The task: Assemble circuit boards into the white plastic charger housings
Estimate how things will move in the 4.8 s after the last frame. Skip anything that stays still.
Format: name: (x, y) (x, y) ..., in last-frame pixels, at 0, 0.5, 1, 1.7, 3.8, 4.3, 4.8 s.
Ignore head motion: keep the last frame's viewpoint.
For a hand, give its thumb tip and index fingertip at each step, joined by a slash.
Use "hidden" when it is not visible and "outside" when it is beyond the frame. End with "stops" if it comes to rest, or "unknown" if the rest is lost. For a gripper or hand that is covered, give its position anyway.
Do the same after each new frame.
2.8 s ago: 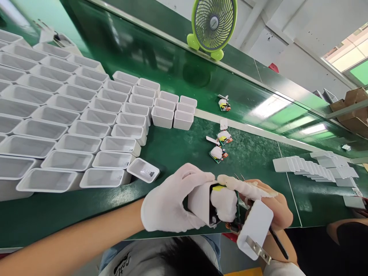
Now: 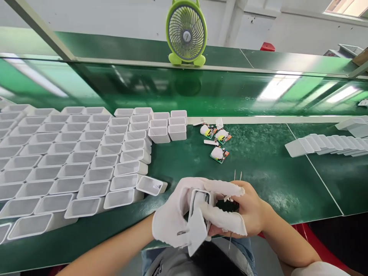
white charger housing: hidden hidden (185, 210) (179, 177) (180, 209) hidden (185, 204)
circuit board with plug cap: hidden hidden (180, 193) (172, 171) hidden hidden hidden
metal tweezers: (236, 201) (236, 185) (236, 171) hidden (229, 203) (229, 214) (222, 212)
left hand: (218, 210)/(212, 187) (213, 222)/(202, 171) (213, 206)/(206, 180) (209, 178)/(195, 181) unknown

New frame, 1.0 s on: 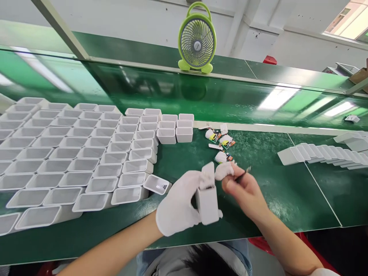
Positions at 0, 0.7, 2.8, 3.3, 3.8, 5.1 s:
white charger housing: (208, 204) (193, 177) (209, 201) hidden (212, 198) (222, 111)
circuit board with plug cap: (207, 188) (189, 170) (211, 200) hidden (212, 195) (224, 101)
white charger housing: (157, 185) (157, 185) (157, 185) (157, 185) (157, 185) (206, 179)
circuit board with plug cap: (227, 141) (227, 141) (227, 141) (227, 141) (227, 141) (235, 136)
metal tweezers: (241, 176) hidden (234, 206) (235, 216) (227, 214) hidden
left hand: (218, 209)/(212, 183) (213, 181)/(199, 183) unknown

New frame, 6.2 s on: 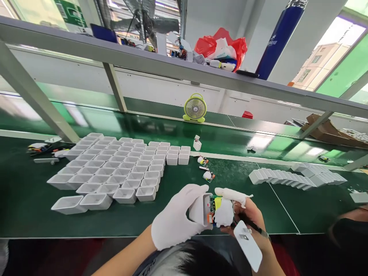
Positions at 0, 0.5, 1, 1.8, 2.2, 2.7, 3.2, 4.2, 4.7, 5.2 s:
white charger housing: (200, 209) (206, 187) (205, 159) (203, 154) (203, 155) (204, 154) (210, 154) (201, 148) stops
circuit board with plug cap: hidden (226, 192) (220, 162) (216, 153) (216, 152) (214, 149) (214, 154) (199, 141) stops
metal tweezers: hidden (255, 211) (246, 183) (240, 174) (240, 174) (233, 177) (233, 169) (241, 152) (234, 171) (246, 162)
left hand: (205, 219)/(209, 188) (210, 199)/(218, 172) (206, 174)/(216, 153) (204, 170)/(213, 149) (203, 171)/(213, 151) (206, 172)/(212, 149) (212, 176)/(210, 146) (210, 159)/(202, 159) (208, 159)/(201, 158) (211, 160)/(204, 156)

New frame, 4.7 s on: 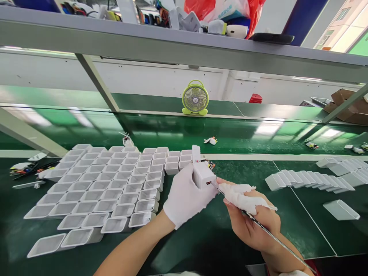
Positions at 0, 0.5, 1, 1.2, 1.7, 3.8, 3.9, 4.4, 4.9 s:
white charger housing: (204, 175) (205, 174) (219, 167) (222, 145) (213, 144) (173, 146) stops
circuit board with plug cap: (198, 163) (201, 162) (209, 168) (222, 140) (210, 140) (175, 142) stops
circuit board with plug cap: (208, 166) (208, 166) (208, 166) (208, 166) (208, 166) (221, 209) (218, 208) (214, 209) (212, 211)
white charger housing: (185, 166) (185, 166) (185, 166) (185, 167) (186, 165) (199, 209) (198, 211) (192, 211) (190, 211)
metal tweezers: (265, 228) (293, 222) (233, 159) (229, 143) hidden (265, 217) (262, 218) (259, 223) (260, 226)
left hand: (216, 181)/(205, 180) (220, 183)/(210, 175) (209, 178)/(204, 162) (194, 173)/(193, 167) (202, 171)/(199, 164) (210, 225)/(207, 191) (212, 229)/(208, 193) stops
right hand: (228, 200)/(224, 200) (251, 196)/(240, 194) (221, 170)/(221, 163) (219, 145)/(225, 146) (201, 147)/(203, 143) (240, 240)/(226, 192) (234, 238)/(225, 193) (220, 232)/(219, 199) (220, 239)/(218, 202)

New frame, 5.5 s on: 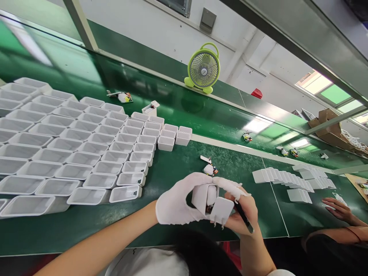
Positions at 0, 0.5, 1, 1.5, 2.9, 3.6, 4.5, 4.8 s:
circuit board with plug cap: (211, 198) (220, 205) (199, 170) (197, 168) (193, 171) (186, 166) (188, 178) (210, 209)
white charger housing: (203, 198) (212, 202) (204, 179) (200, 174) (195, 178) (189, 173) (190, 194) (214, 194)
metal tweezers: (243, 215) (237, 212) (250, 181) (231, 198) (229, 198) (221, 191) (239, 169) (222, 181)
left hand: (210, 217)/(213, 180) (208, 193)/(213, 193) (208, 185)/(200, 173) (204, 182)/(195, 179) (205, 182)/(198, 178) (202, 180)/(190, 174) (209, 200)/(203, 174) unknown
right hand: (209, 214)/(217, 196) (208, 215)/(217, 202) (260, 172)/(240, 176) (210, 187)/(207, 187) (208, 186)/(204, 188) (205, 181)/(202, 183) (226, 173)/(217, 166) (210, 207)/(204, 190)

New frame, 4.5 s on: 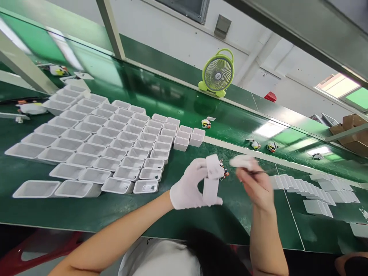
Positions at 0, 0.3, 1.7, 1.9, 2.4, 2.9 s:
circuit board with plug cap: (212, 175) (227, 204) (241, 125) (231, 122) stops
white charger housing: (210, 190) (231, 193) (243, 131) (233, 128) stops
metal tweezers: (253, 172) (234, 183) hidden hidden hidden hidden
circuit board with plug cap: (255, 145) (255, 145) (255, 145) (245, 137) (233, 158) (228, 162)
circuit board with plug cap: (271, 146) (271, 146) (271, 146) (271, 146) (271, 146) (256, 137)
white charger housing: (196, 140) (196, 140) (196, 140) (196, 140) (196, 140) (201, 149)
right hand: (240, 175)/(231, 168) (224, 207)/(216, 191) (221, 133)/(224, 132) (229, 137)/(231, 134) (226, 153)/(229, 151) (238, 138)/(240, 135)

